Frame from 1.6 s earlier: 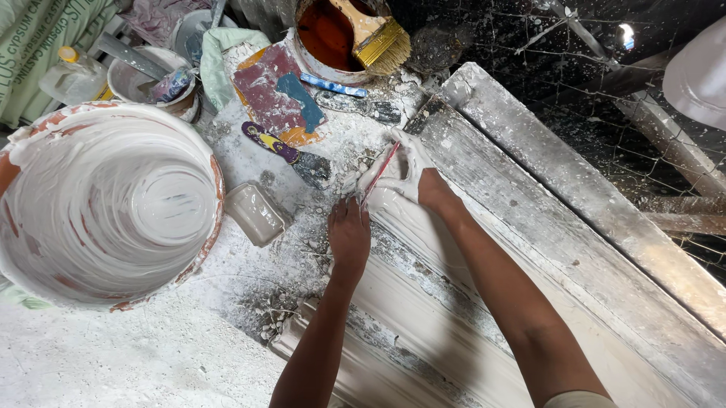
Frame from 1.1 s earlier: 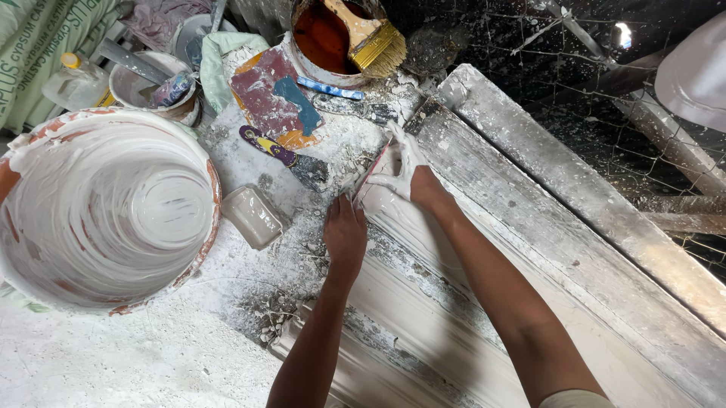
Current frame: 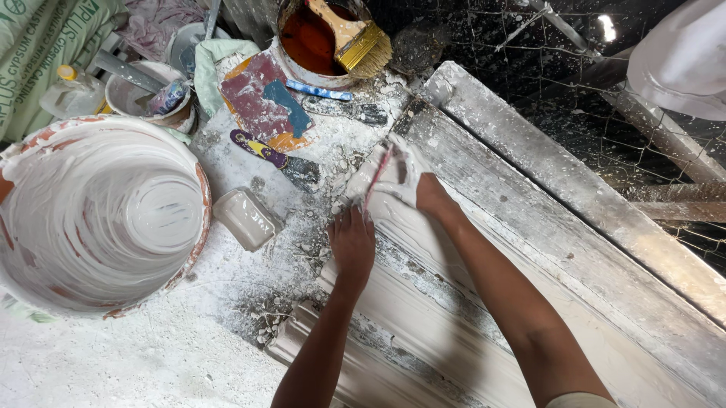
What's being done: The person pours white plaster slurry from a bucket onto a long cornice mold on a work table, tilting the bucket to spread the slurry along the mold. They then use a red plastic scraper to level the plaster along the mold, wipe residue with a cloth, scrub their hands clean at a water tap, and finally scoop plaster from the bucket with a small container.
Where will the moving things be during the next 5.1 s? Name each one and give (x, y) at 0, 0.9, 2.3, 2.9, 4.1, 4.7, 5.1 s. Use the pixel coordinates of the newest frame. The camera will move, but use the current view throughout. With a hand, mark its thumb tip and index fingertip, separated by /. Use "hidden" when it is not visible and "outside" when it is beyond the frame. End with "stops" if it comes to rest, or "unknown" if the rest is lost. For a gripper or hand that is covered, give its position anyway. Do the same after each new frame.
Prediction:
red plastic scraper: (378, 176) (450, 218) (699, 400) outside outside outside outside
left hand: (368, 218)/(356, 205) (438, 270)/(429, 251) outside outside outside outside outside
right hand: (377, 188)/(395, 142) (439, 246)/(467, 192) outside/(724, 373) outside outside outside outside

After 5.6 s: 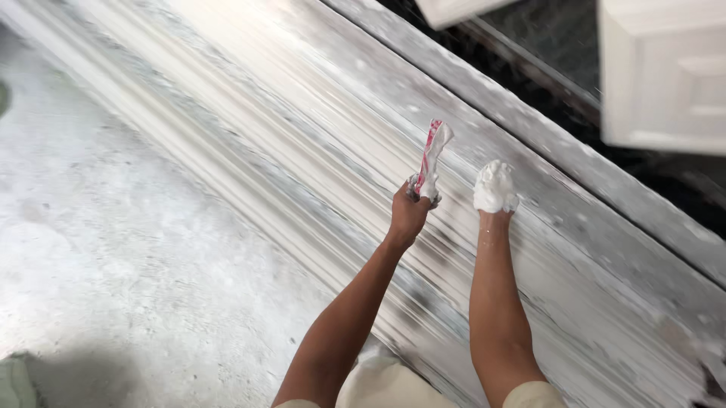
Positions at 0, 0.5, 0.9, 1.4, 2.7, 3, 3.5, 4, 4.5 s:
red plastic scraper: (432, 156) (294, 64) (203, 10) outside outside outside outside outside outside
left hand: (434, 189)/(435, 174) (303, 96)/(304, 85) (216, 32)/(216, 24) (144, 9)/(148, 6) outside/(123, 7) outside/(130, 5) (132, 0)/(136, 10) outside/(136, 0) (133, 7)/outside
right hand: (512, 151)/(511, 147) (355, 83)/(339, 60) (236, 8)/(232, 9) outside/(199, 7) outside outside outside outside outside

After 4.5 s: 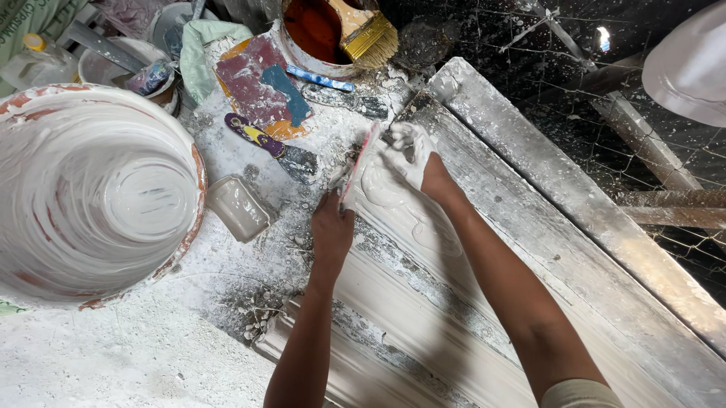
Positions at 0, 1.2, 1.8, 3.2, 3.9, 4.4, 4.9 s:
red plastic scraper: (361, 165) (369, 171) (370, 171) (481, 259) (604, 351) (671, 406) outside
left hand: (344, 209)/(340, 192) (346, 214)/(342, 195) (348, 214)/(343, 198) (469, 300)/(464, 284) (590, 397)/(588, 379) outside outside
right hand: (385, 152)/(394, 128) (368, 182)/(384, 122) (370, 183)/(389, 124) (474, 281)/(498, 231) (589, 366)/(618, 323) outside/(684, 380) outside

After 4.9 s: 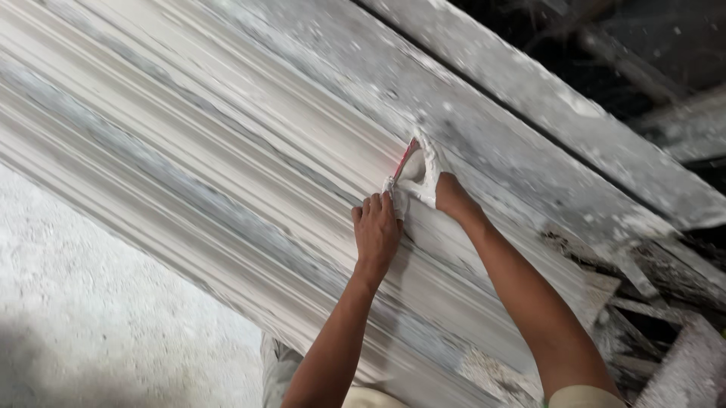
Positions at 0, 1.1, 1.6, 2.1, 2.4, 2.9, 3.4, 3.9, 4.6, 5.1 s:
red plastic scraper: (403, 162) (551, 278) (593, 317) (559, 205) (470, 161) (246, 49) outside outside outside outside
left hand: (397, 220)/(388, 192) (514, 320)/(518, 302) (577, 344)/(585, 332) (527, 260)/(530, 236) (462, 210)/(459, 190) (258, 117)/(254, 91) outside outside outside outside
right hand: (395, 185)/(419, 122) (523, 301)/(555, 287) (560, 320)/(557, 305) (634, 249)/(619, 237) (557, 182)/(540, 178) (294, 48)/(276, 38) outside outside outside outside

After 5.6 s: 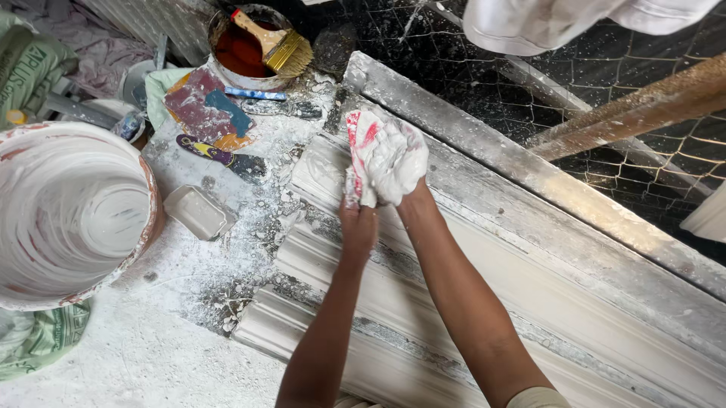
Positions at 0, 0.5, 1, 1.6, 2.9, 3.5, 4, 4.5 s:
red plastic scraper: (358, 156) (379, 158) (379, 171) (356, 148) (319, 161) (328, 174) (322, 169) (317, 170)
left hand: (370, 187)/(363, 169) (387, 193)/(384, 176) (384, 207)/(382, 191) (344, 183)/(342, 172) (310, 198)/(298, 176) (318, 217)/(312, 207) (308, 212)/(301, 199) (304, 211)/(296, 197)
right hand: (402, 119)/(373, 108) (397, 103)/(378, 102) (382, 113)/(370, 115) (370, 191)/(360, 166) (348, 172)/(357, 141) (331, 181)/(342, 135) (321, 175)/(332, 139) (319, 174)/(332, 144)

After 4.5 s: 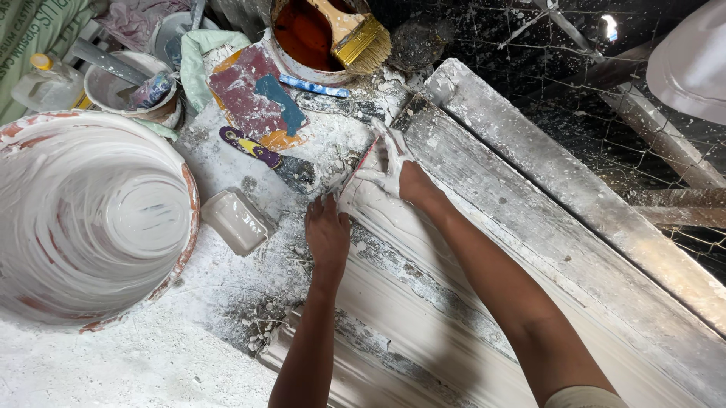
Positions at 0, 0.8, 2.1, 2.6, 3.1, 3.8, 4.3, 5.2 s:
red plastic scraper: (357, 169) (346, 166) (368, 178) (369, 176) (392, 188) (456, 231) (548, 299) outside
left hand: (337, 211)/(331, 195) (335, 206)/(329, 199) (348, 222)/(339, 206) (350, 219)/(342, 207) (381, 243)/(372, 219) (439, 285)/(435, 265) (534, 344)/(527, 324) outside
right hand: (360, 175)/(377, 141) (380, 186)/(389, 152) (373, 187)/(388, 135) (374, 183)/(392, 136) (396, 203)/(413, 159) (453, 256)/(472, 207) (545, 323)/(562, 271) outside/(717, 384)

